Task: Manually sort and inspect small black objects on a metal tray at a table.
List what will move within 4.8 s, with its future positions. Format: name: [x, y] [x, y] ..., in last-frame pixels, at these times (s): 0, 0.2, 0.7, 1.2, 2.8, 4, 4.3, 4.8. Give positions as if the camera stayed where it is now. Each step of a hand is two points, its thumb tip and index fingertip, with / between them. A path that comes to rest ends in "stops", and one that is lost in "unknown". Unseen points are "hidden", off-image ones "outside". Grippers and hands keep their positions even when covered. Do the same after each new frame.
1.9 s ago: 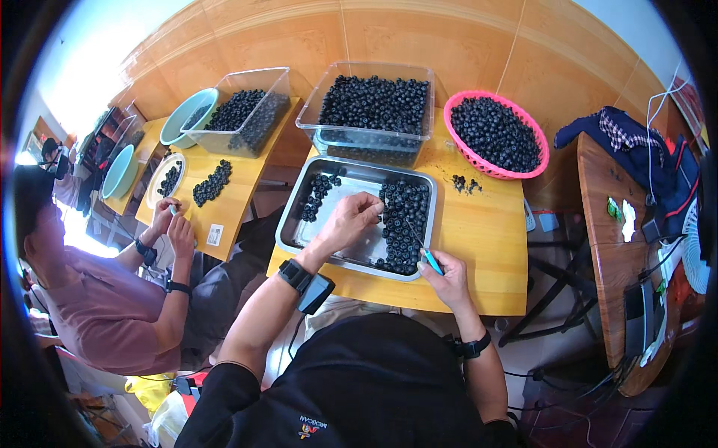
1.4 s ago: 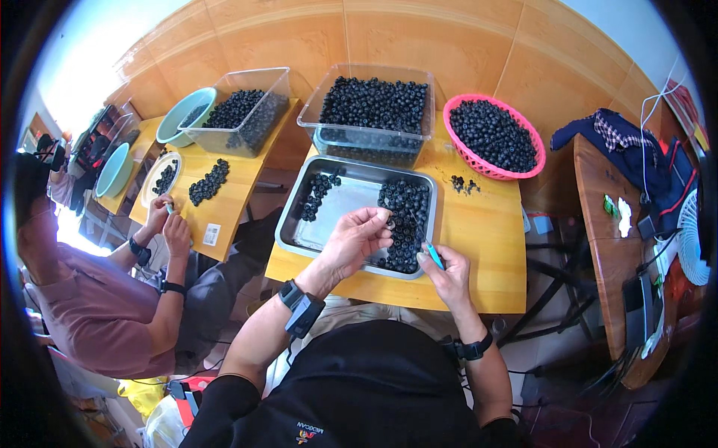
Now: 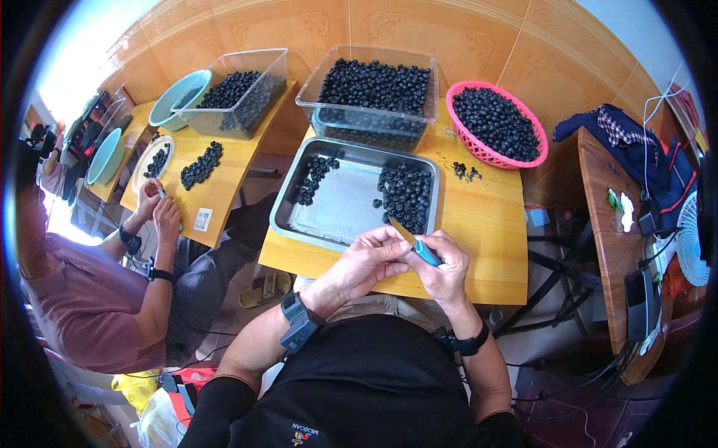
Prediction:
small knife with teal handle: [416, 244] [413, 244] [414, 245] [408, 252] [416, 255] [449, 240] stops
small round black object: [411, 249] [409, 249] [405, 250] [395, 236] [407, 262] hidden hidden hidden
left hand: [403, 241]/[406, 242] [400, 241]/[404, 241] [389, 236]/[396, 233] [380, 238]/[390, 230] [393, 260]/[401, 256] [342, 206]/[342, 196] [373, 208]/[377, 197] [372, 216]/[376, 206]
right hand: [405, 253]/[414, 239] [404, 253]/[411, 239] [409, 256]/[412, 243] [405, 263]/[412, 248] [405, 267]/[411, 249] [442, 246]/[445, 246] stops

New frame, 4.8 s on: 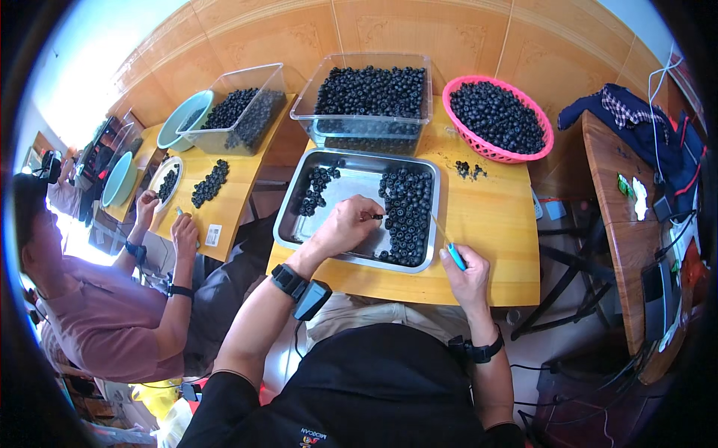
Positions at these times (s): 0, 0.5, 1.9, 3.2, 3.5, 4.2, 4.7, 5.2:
small knife with teal handle: [450, 245] [449, 244] [422, 256] [450, 241] stops
small round black object: [378, 216] [388, 220] [390, 237] [319, 221] hidden hidden hidden hidden
left hand: [374, 223]/[378, 212] [386, 223]/[387, 218] [378, 233]/[387, 230] [319, 226]/[321, 219] [319, 220]/[320, 211] [384, 230]/[387, 220] [385, 235]/[387, 225] [379, 224]/[382, 218]
right hand: [443, 252]/[448, 251] [443, 252]/[447, 253] [418, 266]/[428, 250] [448, 247]/[452, 243] [448, 247]/[451, 244] [447, 248]/[450, 245] stops

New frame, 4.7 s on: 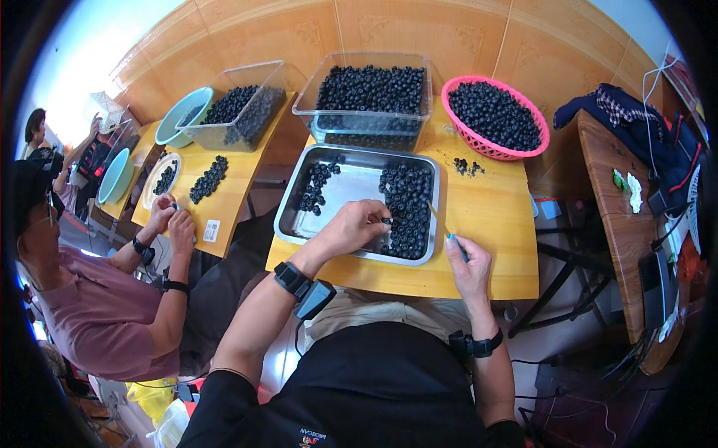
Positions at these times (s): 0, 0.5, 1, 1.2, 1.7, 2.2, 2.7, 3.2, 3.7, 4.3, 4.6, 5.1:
small knife with teal handle: [450, 235] [448, 237] [424, 246] [424, 246] [446, 233] [449, 233] [451, 235] [452, 237] [452, 236] [440, 242] [426, 248] [424, 250]
small round black object: [387, 221] [389, 214] [394, 221] [393, 223] [389, 230] [340, 226] [335, 217] [329, 208] stops
small round black object: hidden hidden hidden hidden hidden [386, 249] [386, 249] [388, 248] [395, 229] [394, 225] [395, 224] [396, 230]
left hand: [386, 229]/[388, 220] [381, 217]/[384, 211] [382, 221]/[389, 216] [383, 225]/[389, 220] [378, 231]/[384, 226] [341, 227]/[338, 222] [362, 235]/[360, 228] [383, 251]/[382, 243] [392, 233]/[397, 227] [382, 225]/[390, 217] [384, 225]/[392, 218] [386, 228]/[394, 224]
right hand: [448, 241]/[450, 240] [445, 245]/[449, 241] [421, 256]/[429, 245] [422, 257]/[429, 244] [446, 241]/[448, 236] [448, 241]/[452, 239] [449, 242]/[452, 240] [450, 242]/[453, 239] [450, 243]/[452, 241] [437, 250]/[440, 244] [423, 257]/[428, 249] [419, 259]/[426, 246]

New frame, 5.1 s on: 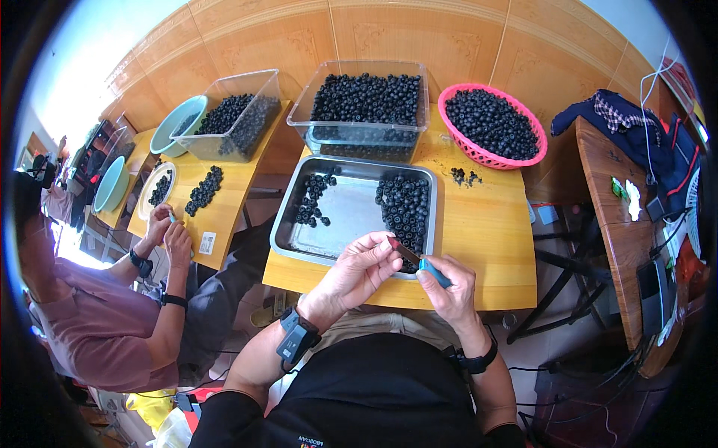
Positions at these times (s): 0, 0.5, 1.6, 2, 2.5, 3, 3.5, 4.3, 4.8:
small knife with teal handle: [422, 263] [425, 259] [447, 248] [446, 249] [446, 249] [447, 249] [447, 249] [435, 258] [428, 262]
small round black object: [394, 244] [397, 251] [320, 231] stops
left hand: [383, 242]/[392, 238] [384, 250]/[391, 246] [320, 236]/[320, 229] [377, 245]/[375, 234] [390, 240]/[385, 232] [391, 242]/[391, 235] [387, 232]/[395, 226] [385, 236]/[390, 230] [388, 244]/[390, 240]
right hand: [417, 273]/[424, 260] [422, 268]/[428, 257] [446, 256]/[448, 253] [445, 256]/[447, 252] [444, 257]/[447, 253] [445, 257]/[447, 254] [445, 257]/[447, 253] [433, 266]/[435, 259] [427, 272]/[430, 262]

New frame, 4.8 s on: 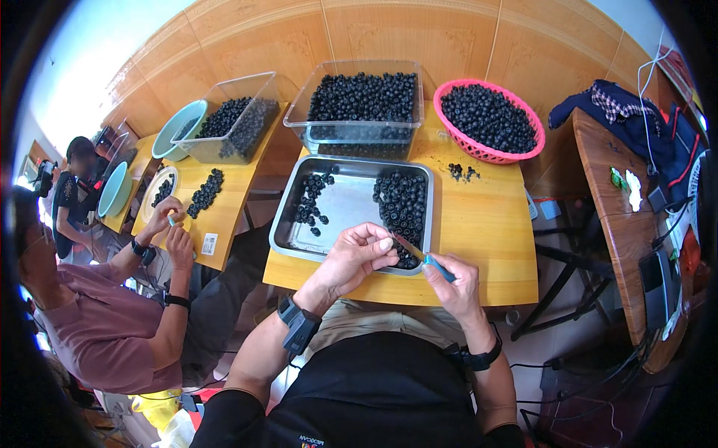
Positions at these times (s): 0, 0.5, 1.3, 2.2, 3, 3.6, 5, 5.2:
small knife with teal handle: [425, 258] [424, 262] [439, 248] [443, 247] [443, 247] [443, 247] [420, 257] [433, 241]
small round black object: [393, 241] [391, 241] [381, 249] [328, 230] [320, 235] stops
left hand: [385, 240]/[387, 236] [384, 243]/[388, 238] [374, 250]/[373, 251] [329, 234]/[328, 227] [386, 247]/[389, 241] [383, 248]/[388, 241] [379, 235]/[387, 228] [383, 246]/[391, 240]
right hand: [424, 268]/[428, 258] [422, 270]/[425, 259] [438, 256]/[440, 248] [442, 255]/[443, 249] [441, 255]/[443, 250] [441, 255]/[443, 250] [418, 266]/[423, 254] [428, 257]/[432, 247]

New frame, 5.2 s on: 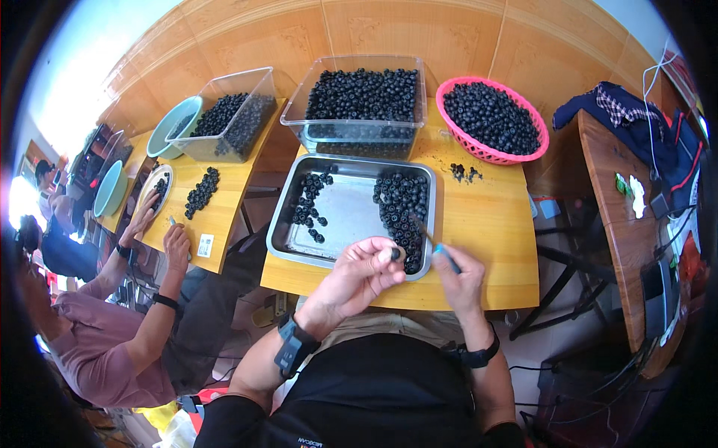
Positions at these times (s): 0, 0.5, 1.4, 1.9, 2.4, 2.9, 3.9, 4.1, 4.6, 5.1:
small knife with teal handle: [435, 245] [438, 251] [442, 249] [442, 248] [443, 248] [441, 250] [422, 264] [443, 251] stops
small round black object: [396, 254] [376, 251] [319, 231] [330, 235] [330, 235] [330, 235] [330, 235] [330, 235] hidden hidden
small round black object: hidden hidden hidden [387, 260] [384, 248] [386, 234] [388, 241] [393, 259] [363, 241] [333, 234]
left hand: [385, 252]/[393, 246] [364, 248]/[371, 242] [320, 236]/[320, 225] [382, 263]/[386, 252] [382, 252]/[385, 243] [382, 239]/[389, 231] [380, 241]/[386, 240] [383, 256]/[388, 257] [361, 244]/[359, 243] [331, 241]/[331, 228]

